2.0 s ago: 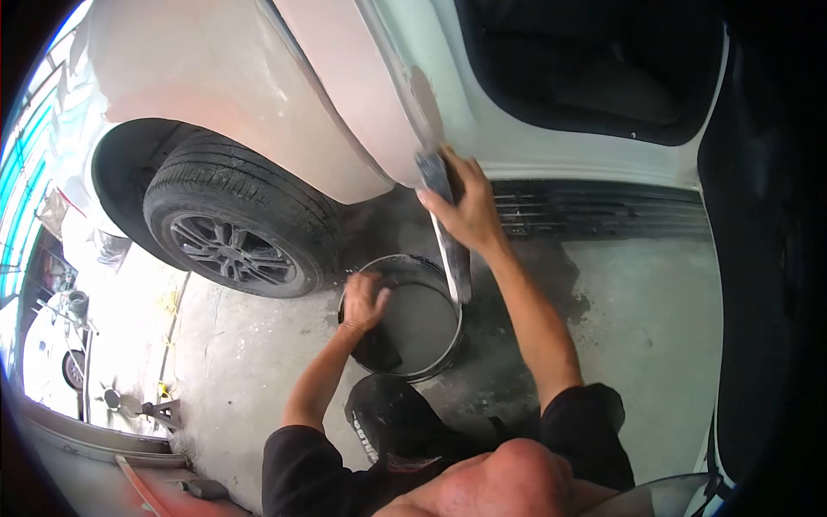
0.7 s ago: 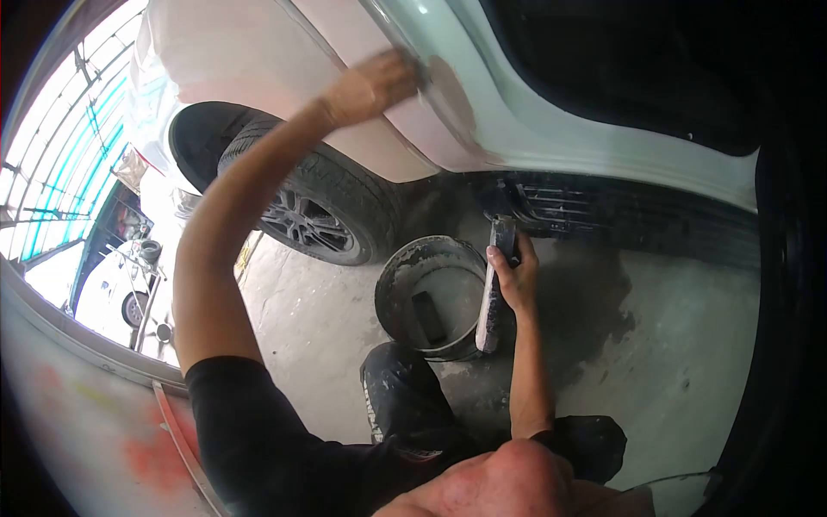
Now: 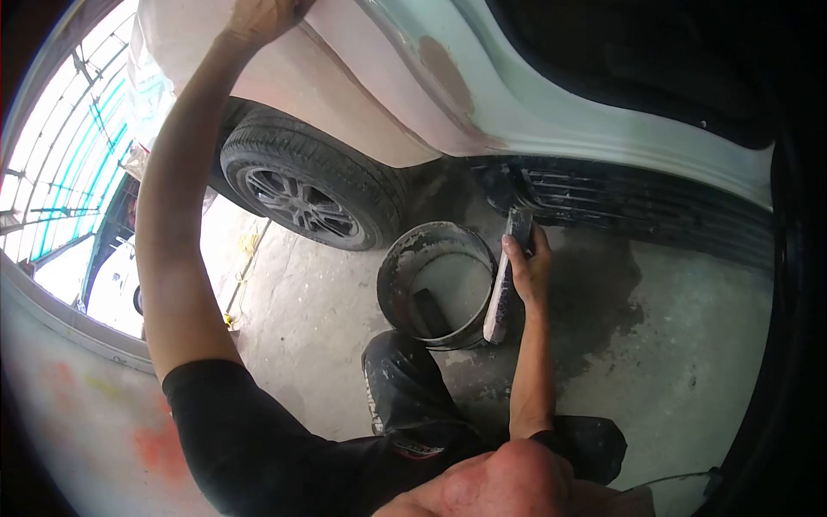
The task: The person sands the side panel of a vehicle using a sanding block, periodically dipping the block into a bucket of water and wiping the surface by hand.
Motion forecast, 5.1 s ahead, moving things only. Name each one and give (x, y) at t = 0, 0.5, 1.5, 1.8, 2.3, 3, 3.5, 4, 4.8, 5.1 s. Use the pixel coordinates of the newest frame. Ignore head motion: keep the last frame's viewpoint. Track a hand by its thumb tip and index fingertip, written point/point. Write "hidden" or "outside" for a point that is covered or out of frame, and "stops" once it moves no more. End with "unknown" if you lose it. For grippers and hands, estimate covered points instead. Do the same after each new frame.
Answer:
long sanding block wrapped in sandpaper: (508, 273) (507, 276) (437, 129) (445, 138) (437, 123) (420, 113) (430, 127) (453, 152) (442, 140) (475, 171)
left hand: outside (406, 120)/(425, 98) (355, 71)/(330, 27) (359, 70)/(334, 29) (357, 69)/(330, 28) stops
right hand: (506, 239)/(519, 217) (502, 245)/(519, 224) (419, 142)/(435, 87) (424, 153)/(443, 99) (415, 140)/(434, 79) (403, 122)/(419, 64) (408, 130)/(428, 73) (426, 152)/(448, 101) (420, 143)/(445, 90) (454, 177)/(478, 128)

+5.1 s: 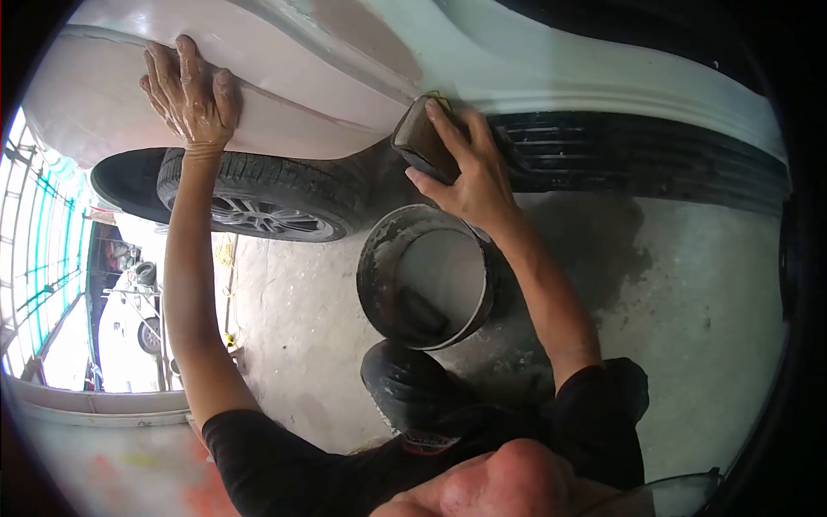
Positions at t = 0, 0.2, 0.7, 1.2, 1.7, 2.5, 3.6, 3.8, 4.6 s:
long sanding block wrapped in sandpaper: (439, 160) (425, 157) (361, 125) (409, 152) (377, 137) (321, 112) (423, 160) (423, 164) (421, 173)
right hand: (412, 173)/(432, 100) (391, 166)/(408, 88) (343, 153)/(356, 58) (375, 162)/(391, 84) (351, 142)/(359, 59) (298, 119)/(304, 24) (391, 166)/(411, 89) (404, 170)/(424, 96) (390, 166)/(431, 100)

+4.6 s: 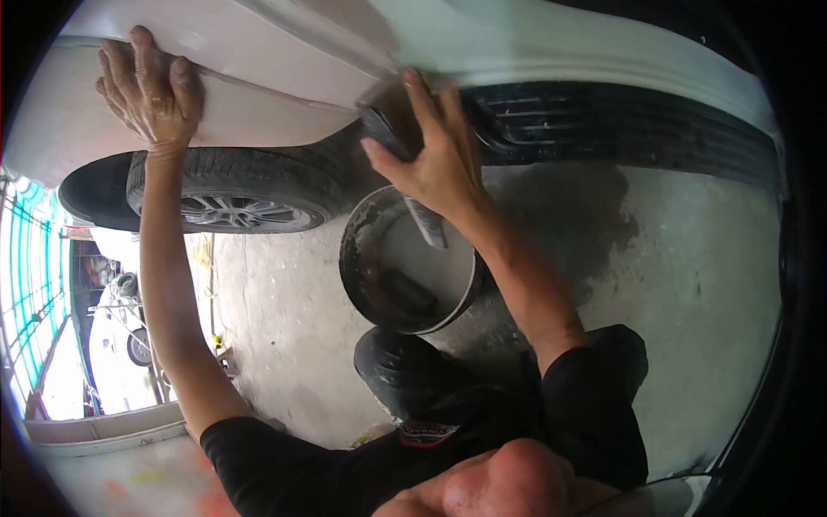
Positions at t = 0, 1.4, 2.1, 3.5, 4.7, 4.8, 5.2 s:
long sanding block wrapped in sandpaper: (403, 150) (409, 140) (400, 128) (386, 131) (321, 119) (243, 85) (457, 183)
left hand: (187, 56)/(140, 26) (179, 60)/(137, 30) (170, 63)/(133, 33) (178, 57)/(140, 26) (174, 59)/(142, 27) (175, 60)/(142, 28) (279, 132)/(254, 95)
right hand: (369, 145)/(411, 72) (383, 155)/(399, 73) (374, 148)/(391, 67) (347, 140)/(366, 51) (259, 115)/(283, 8) (182, 86)/outside (417, 139)/(459, 81)

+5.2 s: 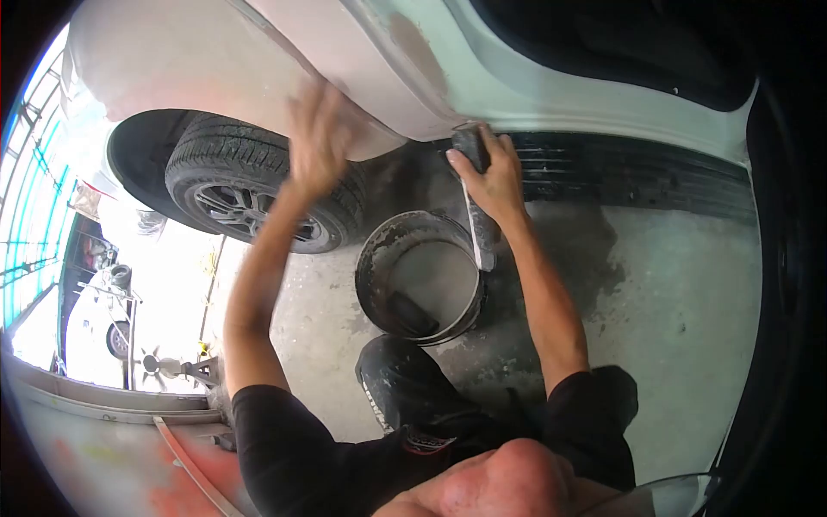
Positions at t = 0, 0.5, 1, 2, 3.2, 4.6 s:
long sanding block wrapped in sandpaper: (476, 194) (505, 258) (502, 258) (509, 258) (471, 198) (424, 132)
left hand: (350, 132)/(344, 97) (437, 298)/(437, 290) (352, 40)/(364, 20) (351, 48)/(377, 32) (412, 209)/(396, 213) (417, 210)/(398, 216)
right hand: (452, 156)/(484, 121) (500, 221)/(518, 198) (496, 216)/(511, 194) (505, 215)/(517, 195) (460, 179)/(475, 140) (392, 134)/(417, 75)

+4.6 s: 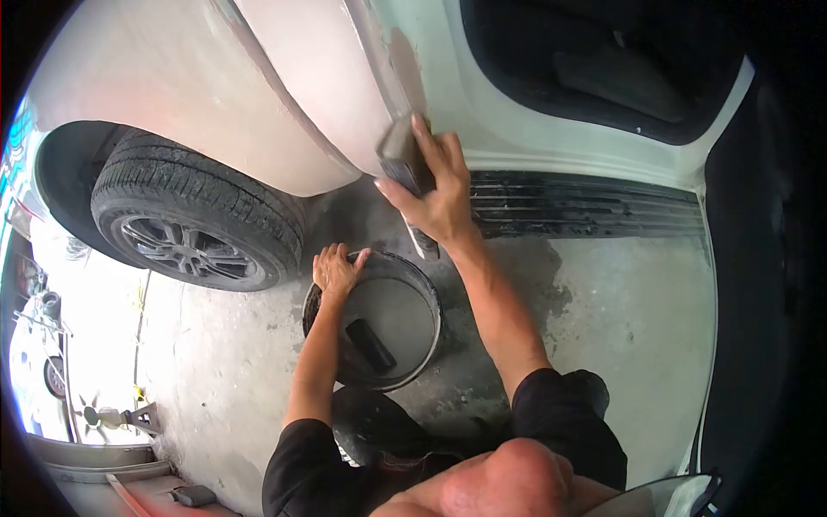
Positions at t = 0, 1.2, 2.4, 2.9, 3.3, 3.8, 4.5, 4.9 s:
long sanding block wrapped in sandpaper: (411, 178) (378, 126) (419, 195) (399, 166) (401, 170) (413, 194) (398, 174) (392, 173)
right hand: (370, 178)/(410, 108) (339, 113)/(394, 42) (386, 188)/(423, 127) (362, 161)/(408, 89) (374, 179)/(418, 112) (378, 189)/(420, 126) (355, 152)/(404, 84) (349, 143)/(402, 75)

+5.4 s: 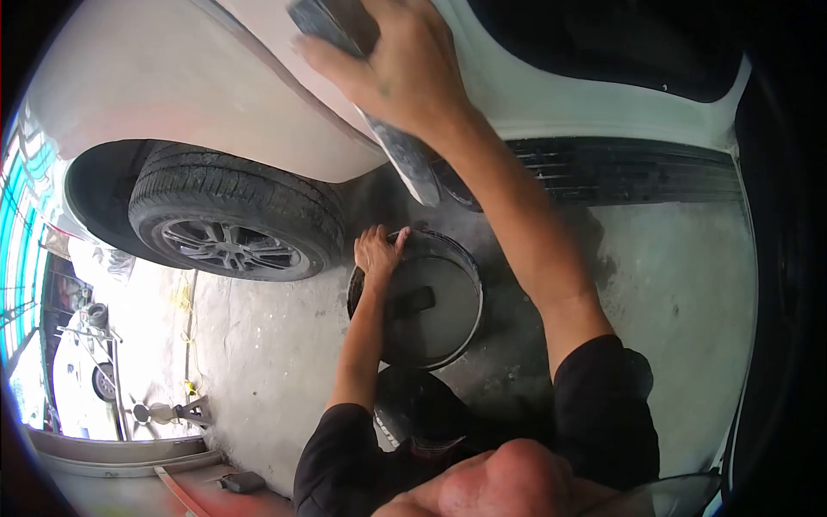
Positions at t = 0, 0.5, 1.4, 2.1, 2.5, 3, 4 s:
long sanding block wrapped in sandpaper: (368, 84) (395, 112) (448, 179) (434, 158) (443, 165) (397, 117) (472, 235)
left hand: (408, 230)/(385, 237) (408, 230)/(385, 236) (407, 230)/(385, 236) (408, 230)/(385, 236) (407, 229)/(385, 235) (407, 229)/(385, 236) (428, 297)/(424, 293)
right hand: (319, 68)/(351, 2) (331, 74)/(363, 12) (417, 173)/(450, 118) (399, 163)/(430, 92) (408, 165)/(436, 101) (360, 113)/(394, 35) (446, 184)/(470, 151)

